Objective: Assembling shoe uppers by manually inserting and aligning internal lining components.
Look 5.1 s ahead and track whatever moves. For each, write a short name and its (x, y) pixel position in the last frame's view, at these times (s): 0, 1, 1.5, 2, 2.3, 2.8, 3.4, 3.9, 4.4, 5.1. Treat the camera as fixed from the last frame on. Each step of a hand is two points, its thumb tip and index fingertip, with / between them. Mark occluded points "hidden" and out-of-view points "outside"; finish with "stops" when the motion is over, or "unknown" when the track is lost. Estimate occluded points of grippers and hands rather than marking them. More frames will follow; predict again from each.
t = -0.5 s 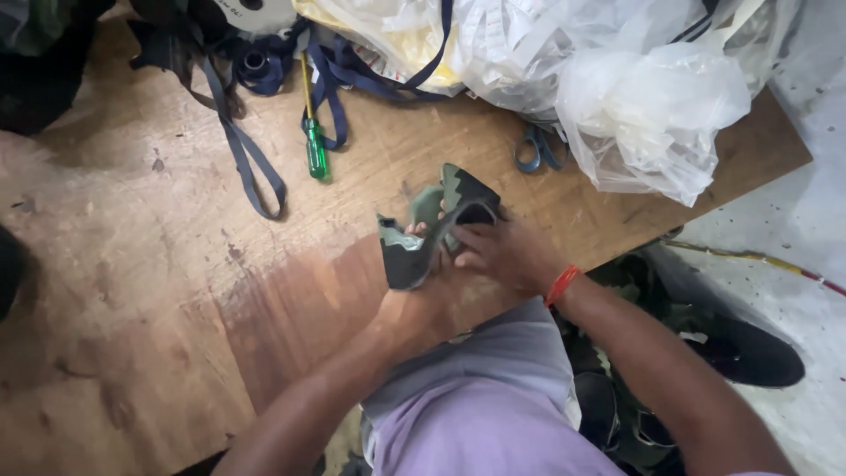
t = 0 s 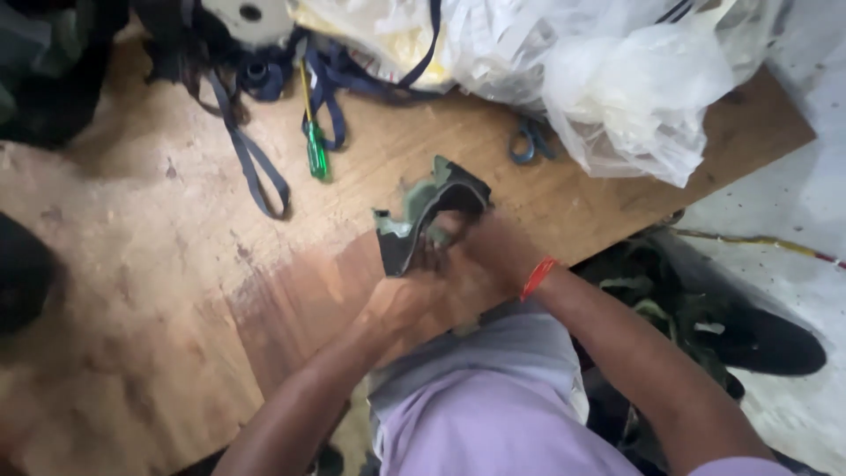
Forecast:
black and green shoe upper: (430, 216) (387, 204) (401, 218) (404, 216) (407, 222) (409, 202) (430, 188) (419, 187) (422, 193) (418, 204)
left hand: (429, 296)/(431, 297) (385, 227)/(389, 216) (401, 242)/(402, 224) (408, 223)/(405, 189) (414, 240)/(410, 213) (431, 225)/(428, 195) (443, 217)/(441, 194) (436, 202)/(436, 200) (425, 228)/(429, 215) (422, 226)/(423, 208)
right hand: (459, 244)/(448, 231) (419, 237)/(409, 212) (430, 225)/(423, 209) (438, 229)/(433, 214) (444, 221)/(440, 218) (449, 219)/(444, 206) (473, 209)/(472, 196) (465, 215)/(452, 196) (473, 204)/(460, 197) (455, 233)/(453, 227)

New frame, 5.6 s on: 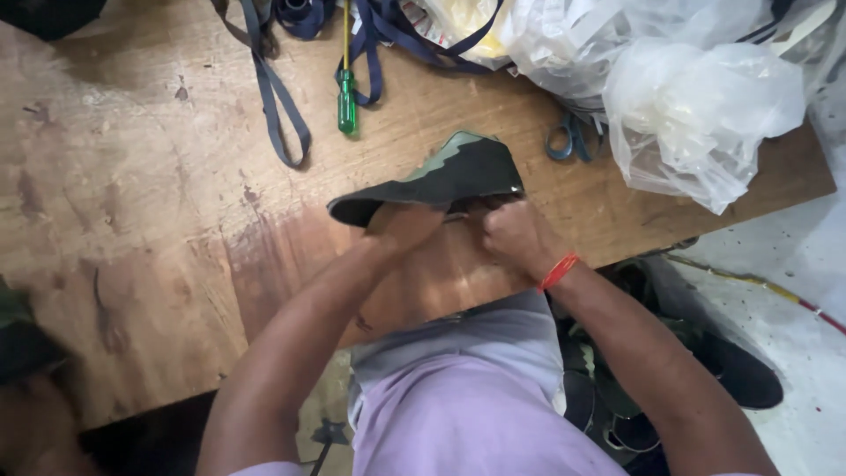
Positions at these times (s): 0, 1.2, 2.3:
left hand: (449, 200)/(445, 187) (436, 203)/(437, 190) (464, 253)/(467, 231)
right hand: (486, 229)/(482, 223) (437, 263)/(446, 201) (448, 210)/(436, 192)

